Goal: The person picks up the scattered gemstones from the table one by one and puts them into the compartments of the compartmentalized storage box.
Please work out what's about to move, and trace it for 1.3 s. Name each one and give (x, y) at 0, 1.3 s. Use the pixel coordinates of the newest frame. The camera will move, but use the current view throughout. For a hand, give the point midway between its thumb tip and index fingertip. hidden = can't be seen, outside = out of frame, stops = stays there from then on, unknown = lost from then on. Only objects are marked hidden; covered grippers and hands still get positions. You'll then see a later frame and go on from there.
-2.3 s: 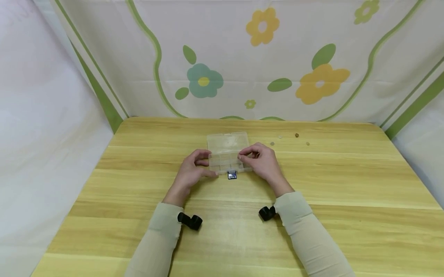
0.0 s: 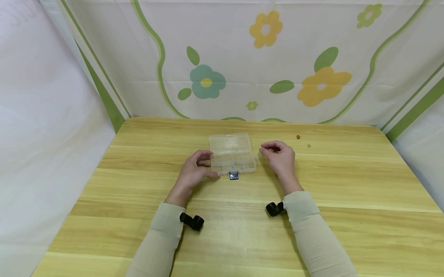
right hand: (262, 148) (275, 146)

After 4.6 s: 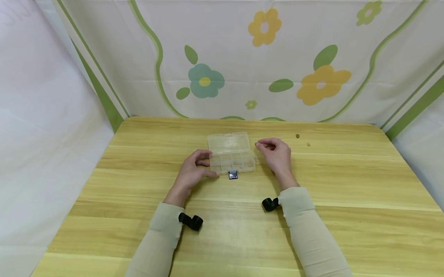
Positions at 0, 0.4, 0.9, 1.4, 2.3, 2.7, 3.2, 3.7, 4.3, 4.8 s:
small gray-brown gemstone: (256, 145) (252, 146) (249, 147) (244, 148) (235, 151) (230, 154) (229, 157) stops
right hand: (258, 143) (253, 145) (251, 145) (246, 147) (235, 151) (230, 155) stops

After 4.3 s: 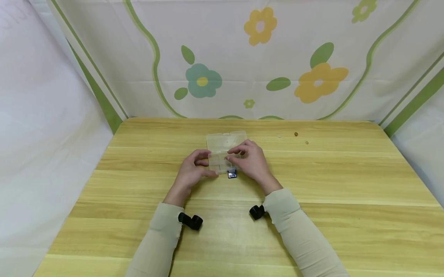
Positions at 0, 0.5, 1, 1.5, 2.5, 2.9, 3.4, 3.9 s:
right hand: (227, 156) (227, 155) (232, 153) (248, 146) (285, 137) (301, 136) (309, 140) (308, 142)

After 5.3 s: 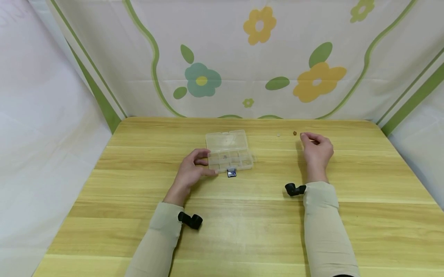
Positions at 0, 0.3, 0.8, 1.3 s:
small olive-tan gemstone: (302, 135) (296, 133) (287, 132) (277, 134)
right hand: (305, 133) (299, 132) (289, 132) (280, 133)

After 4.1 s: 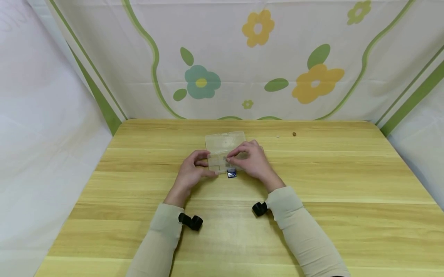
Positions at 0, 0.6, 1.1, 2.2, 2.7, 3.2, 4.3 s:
small olive-tan gemstone: (228, 159) (226, 161) (226, 162) (221, 167) stops
right hand: (227, 159) (226, 161) (226, 161) (230, 158) (234, 153) (253, 145) (284, 137)

